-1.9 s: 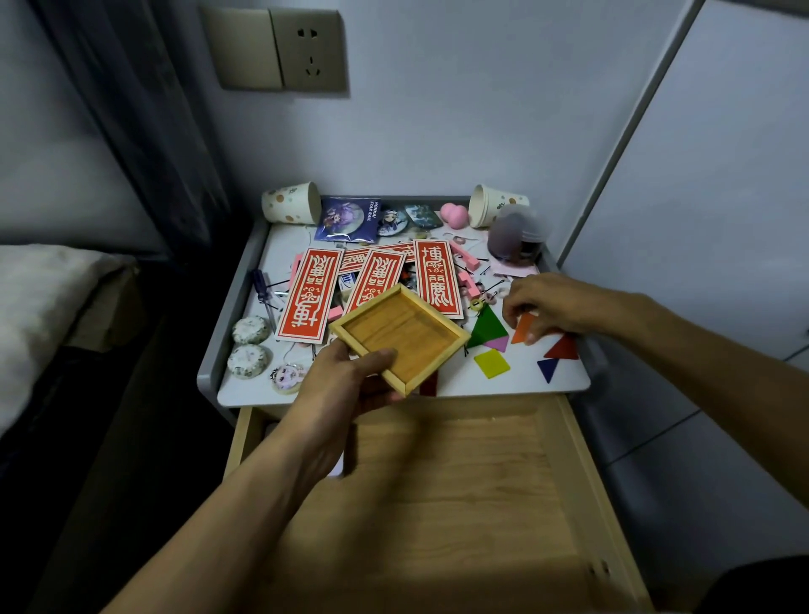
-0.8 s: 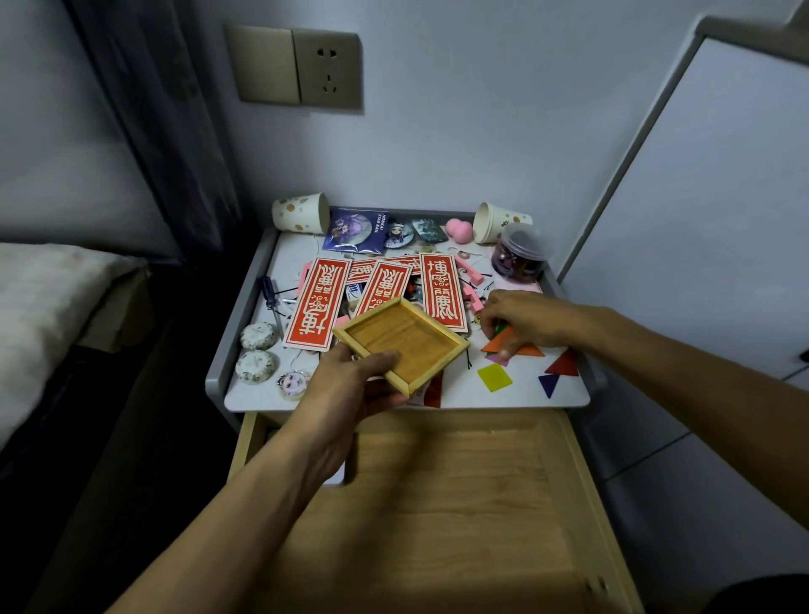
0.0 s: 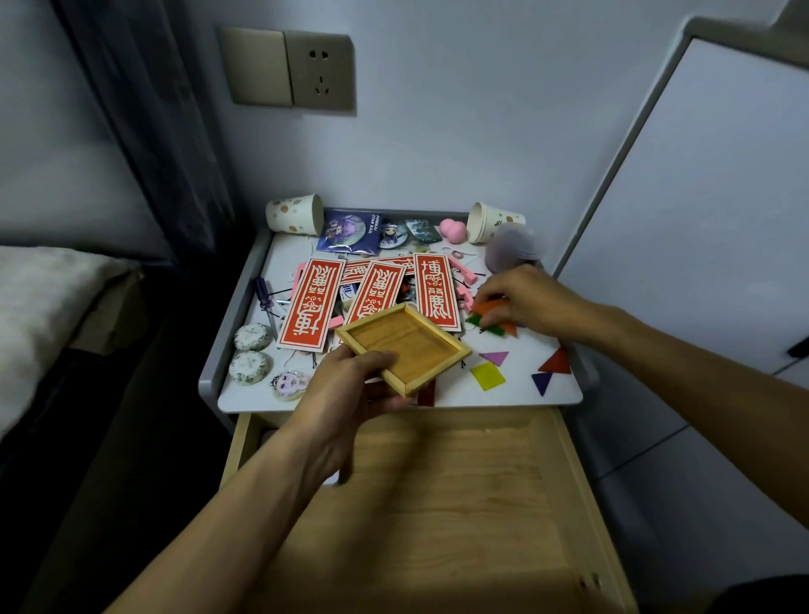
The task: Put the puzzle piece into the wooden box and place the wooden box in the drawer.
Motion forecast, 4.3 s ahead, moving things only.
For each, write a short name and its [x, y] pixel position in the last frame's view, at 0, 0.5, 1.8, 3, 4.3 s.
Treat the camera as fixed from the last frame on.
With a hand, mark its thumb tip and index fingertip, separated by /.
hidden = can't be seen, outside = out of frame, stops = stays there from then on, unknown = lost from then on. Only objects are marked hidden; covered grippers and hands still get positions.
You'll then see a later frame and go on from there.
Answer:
square wooden puzzle tray: [404, 348] [422, 360] [385, 342] [397, 343] [409, 354]
large green triangle piece: [487, 324] [436, 333] [393, 346] [400, 370] [398, 372]
large orange triangle piece: [494, 313] [467, 323] [491, 291] [480, 327] [431, 370]
left hand: [396, 357]/[395, 341] [399, 362]/[410, 351] [387, 356]/[381, 341] [381, 353]/[374, 334] [383, 350]/[372, 334]
right hand: [477, 320]/[471, 308] [438, 332]/[428, 315] [496, 267]/[484, 271] [453, 325]/[441, 317] [440, 330]/[436, 329]

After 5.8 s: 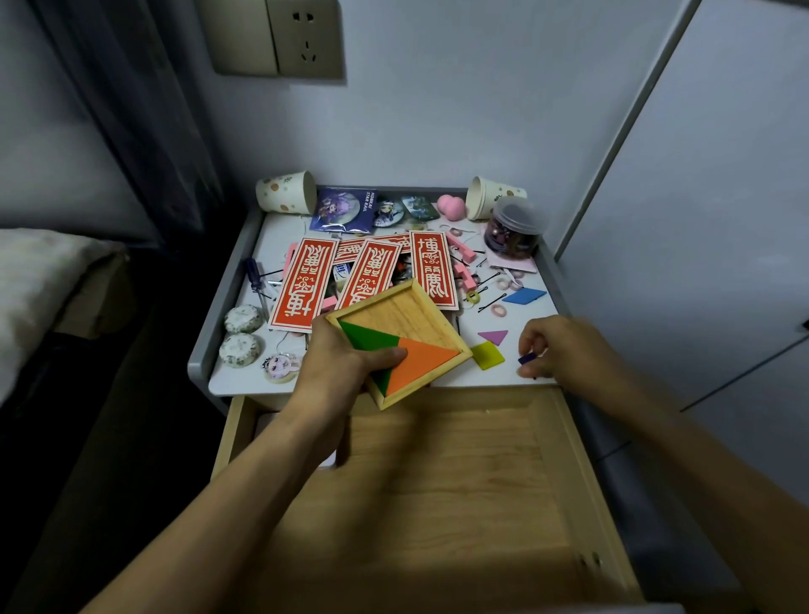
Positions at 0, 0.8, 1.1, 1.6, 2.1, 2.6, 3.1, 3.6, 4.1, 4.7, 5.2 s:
square wooden puzzle tray: [398, 343] [395, 347] [396, 348] [404, 352] [431, 378] [429, 368] [424, 364] [418, 364] [408, 358] stops
large green triangle piece: [370, 342] [366, 346] [366, 344] [372, 346] [399, 364] [394, 357] [387, 353] [383, 354] [374, 345] stops
large orange triangle piece: [416, 362] [413, 367] [413, 368] [418, 374] [432, 408] [430, 396] [425, 392] [418, 392] [410, 384] stops
yellow square piece: [487, 356] [481, 355] [485, 355] [492, 338] [449, 365] [440, 366] [438, 360] [432, 363] [427, 354] stops
small dark purple triangle piece: [527, 358] [501, 351] [500, 353] [516, 321] [461, 337] [466, 353] [462, 377] [457, 382] [448, 372] stops
blue parallelogram piece: [523, 296] [523, 296] [523, 296] [523, 296] [523, 296] [523, 296] [523, 296] [523, 296] [523, 296] [517, 304] [501, 312]
left hand: [404, 352]/[363, 312] [399, 356]/[360, 316] [400, 359]/[363, 318] [405, 362]/[374, 321] [423, 391]/[409, 344] [413, 385]/[409, 344] [412, 378]/[404, 337] [403, 376]/[402, 336] [402, 364]/[393, 330] stops
right hand: [518, 371]/[519, 353] [487, 371]/[476, 341] [488, 372]/[483, 339] [498, 331]/[495, 323] [444, 347]/[429, 343] [449, 380]/[449, 366] [450, 344]/[447, 331] [438, 349]/[427, 334] [547, 347]/[545, 327] [520, 308]/[518, 293] [497, 319]/[492, 303]

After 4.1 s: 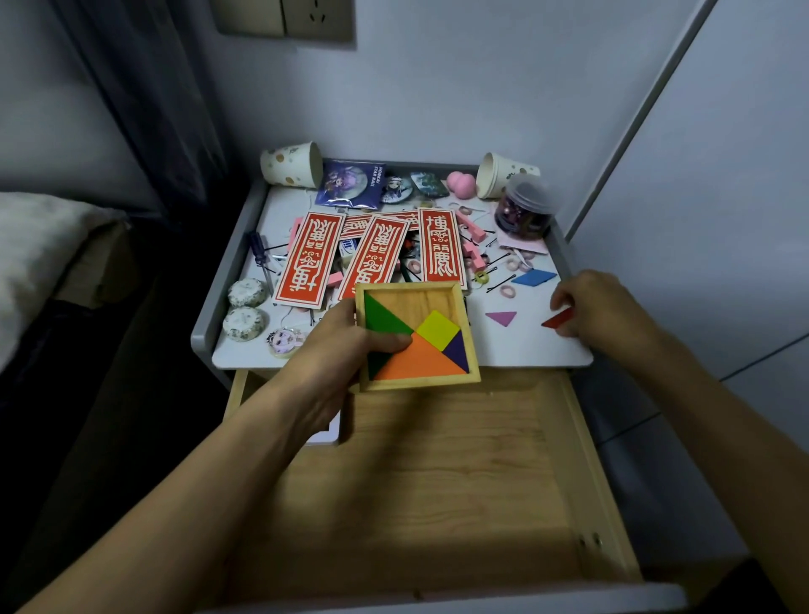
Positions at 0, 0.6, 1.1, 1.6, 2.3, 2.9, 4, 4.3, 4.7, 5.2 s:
square wooden puzzle tray: [416, 335] [419, 335] [418, 334] [419, 334] [431, 350] [432, 350] [415, 356] stops
large green triangle piece: [382, 322] [385, 320] [384, 319] [386, 319] [399, 331] [398, 341] [386, 356] [389, 355] [391, 362] [386, 361]
large orange triangle piece: [417, 362] [421, 362] [418, 360] [421, 361] [429, 379] [429, 379] [411, 387] stops
yellow square piece: [437, 330] [440, 331] [439, 330] [442, 330] [455, 351] [457, 350] [437, 356] [441, 353] [443, 364] [438, 358]
small dark purple triangle piece: [458, 351] [459, 352] [458, 351] [461, 351] [470, 375] [472, 376] [452, 381] [456, 377] [457, 390] [455, 381]
small pink triangle piece: [502, 318] [502, 318] [502, 318] [496, 319] [454, 291] [438, 334] [416, 341] stops
blue parallelogram piece: [532, 277] [530, 283] [515, 290] [508, 310] [482, 268] [453, 297] [412, 319] [417, 318] [423, 327] [410, 323]
red triangle piece: [557, 319] [563, 320] [563, 320] [563, 320] [563, 320] [563, 320] [563, 320] [563, 322] [559, 332] [484, 294]
left hand: [410, 341]/[401, 307] [413, 340]/[401, 305] [410, 340]/[403, 307] [411, 342]/[411, 310] [423, 337]/[424, 317] [428, 332]/[429, 315] [409, 313]/[407, 319] [413, 311]/[411, 319] [417, 322]/[415, 326] [420, 327]/[409, 322]
right hand: [556, 330]/[555, 309] [530, 289]/[529, 275] [506, 300]/[502, 283] [494, 324]/[504, 310] [448, 290]/[452, 264] [431, 307]/[434, 289] [454, 302]/[447, 309] [570, 332]/[562, 316] [556, 344]/[567, 328] [483, 281]/[489, 288]

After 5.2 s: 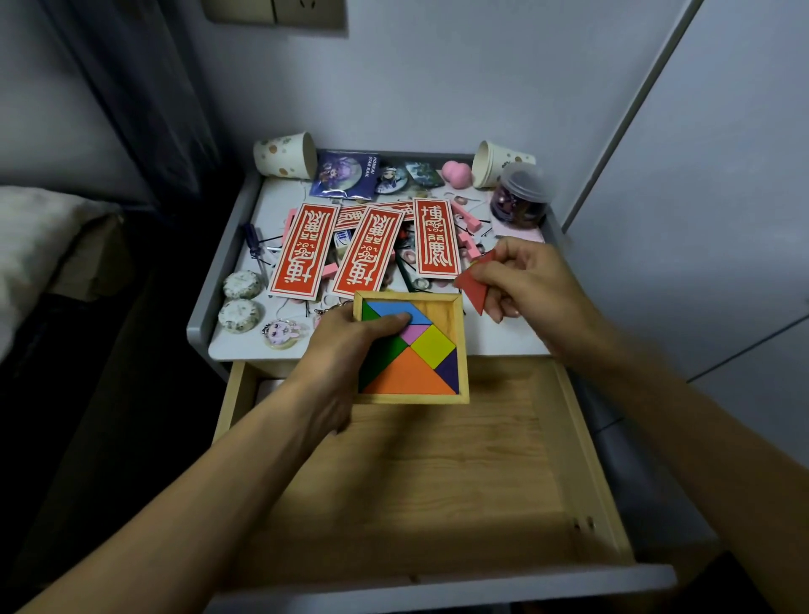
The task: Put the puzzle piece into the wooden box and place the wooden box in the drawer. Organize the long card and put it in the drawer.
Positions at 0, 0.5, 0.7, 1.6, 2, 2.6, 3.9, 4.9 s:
square wooden puzzle tray: [410, 347] [402, 349] [403, 354] [399, 340] [394, 329] [327, 478] [284, 498] [287, 486]
large green triangle piece: [380, 351] [374, 352] [374, 357] [369, 347] [357, 318] [294, 482] [255, 499] [262, 484]
large orange triangle piece: [408, 377] [400, 379] [399, 384] [399, 369] [393, 356] [330, 507] [281, 523] [284, 513]
yellow square piece: [432, 347] [425, 348] [426, 355] [421, 335] [419, 326] [351, 469] [303, 492] [305, 484]
small dark purple triangle piece: [449, 370] [440, 372] [441, 380] [441, 356] [436, 349] [371, 492] [315, 515] [317, 505]
small pink triangle piece: [413, 333] [406, 333] [408, 340] [401, 323] [395, 312] [327, 459] [288, 484] [289, 471]
blue parallelogram piece: [401, 311] [393, 312] [394, 317] [383, 305] [384, 293] [316, 440] [283, 466] [286, 455]
red triangle piece: [475, 282] [437, 296] [431, 310] [420, 298] [420, 293] [349, 439] [313, 464] [316, 454]
left hand: [413, 316]/[403, 312] [405, 320]/[397, 311] [404, 327]/[400, 315] [397, 312]/[390, 301] [380, 323]/[373, 301] [238, 395]/[225, 385] [224, 387]/[221, 385] [322, 276]/[291, 249]
right hand: [476, 269]/[482, 276] [438, 295]/[439, 291] [428, 315]/[419, 302] [425, 296]/[427, 309] [427, 293]/[422, 306] [360, 458]/[367, 471] [320, 464]/[333, 474] [413, 249]/[440, 217]

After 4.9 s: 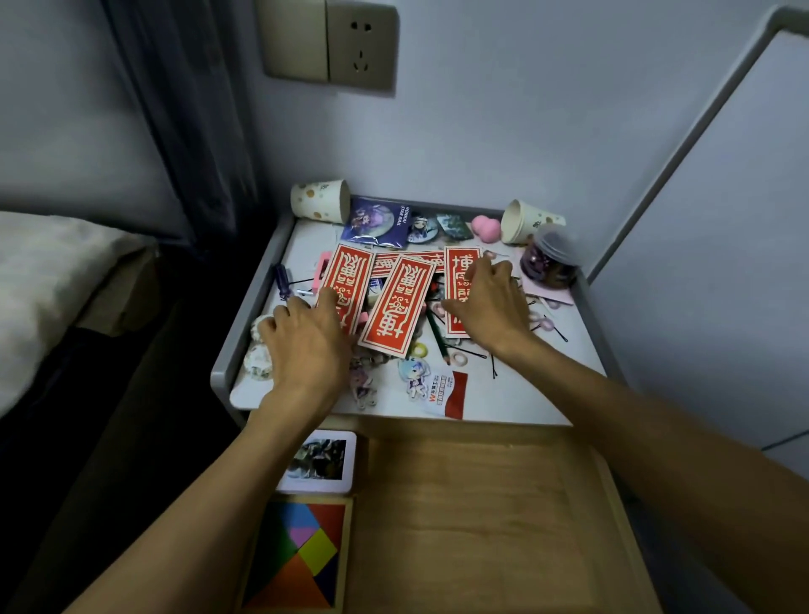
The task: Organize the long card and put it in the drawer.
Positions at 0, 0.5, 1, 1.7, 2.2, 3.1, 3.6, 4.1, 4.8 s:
long red and white card: [346, 289] [338, 285] [328, 293] [397, 349] [401, 340] [349, 296] [310, 314] [312, 322] hidden
long red and white card: [398, 305] [398, 305] [394, 309] [447, 322] [418, 340] [362, 310] [296, 299] [295, 304] hidden
long red and white card: [461, 290] [434, 286] [433, 281] [497, 329] [474, 319] [401, 355] [263, 284] [282, 286] hidden
long red and white card: [396, 263] [396, 263] [396, 263] [396, 263] [396, 263] [396, 263] [396, 263] [399, 230] [431, 376]
left hand: [352, 325]/[323, 295] [311, 294]/[313, 287] [285, 297]/[304, 290] [404, 310]/[419, 320] [386, 327]/[367, 294] [391, 343]/[390, 327] [251, 271]/[262, 270] [278, 271]/[291, 273] [433, 379]/[425, 336]
right hand: [443, 302]/[472, 271] [430, 283]/[438, 269] [430, 290]/[420, 273] [496, 331]/[506, 316] [495, 319]/[493, 284] [419, 347]/[410, 321] [422, 278]/[400, 251] [437, 229]/[416, 224] [471, 344]/[457, 309]

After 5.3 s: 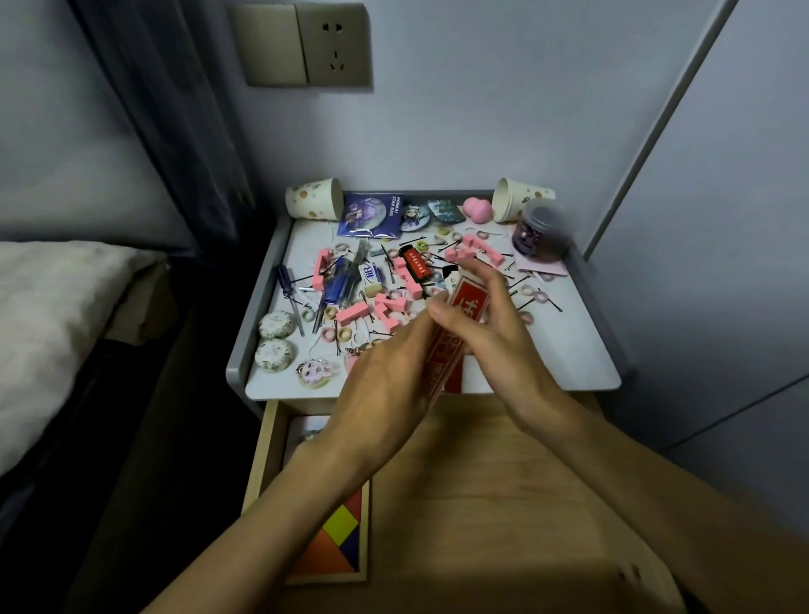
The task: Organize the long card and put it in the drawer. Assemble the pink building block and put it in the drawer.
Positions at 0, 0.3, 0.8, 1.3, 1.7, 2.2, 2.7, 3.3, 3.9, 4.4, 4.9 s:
long red and white card: [450, 334] [465, 349] [449, 340] [449, 319] [455, 317] [457, 312] [408, 379] [407, 496] [391, 492] stops
left hand: [440, 368]/[449, 287] [467, 369]/[456, 332] [457, 396]/[462, 398] [442, 360]/[440, 353] [441, 356]/[432, 348] [434, 346]/[419, 349] [387, 376]/[381, 405] [309, 419]/[292, 421] [327, 441]/[305, 426] [343, 376]/[323, 381] [316, 282]/[311, 266]
right hand: [436, 302]/[458, 256] [464, 290]/[478, 263] [428, 301]/[451, 246] [434, 302]/[464, 239] [442, 296]/[469, 243] [433, 290]/[482, 226] [428, 360]/[430, 371] [419, 479]/[421, 480] [399, 471]/[405, 472] [405, 453]/[408, 449] [405, 271]/[414, 285]

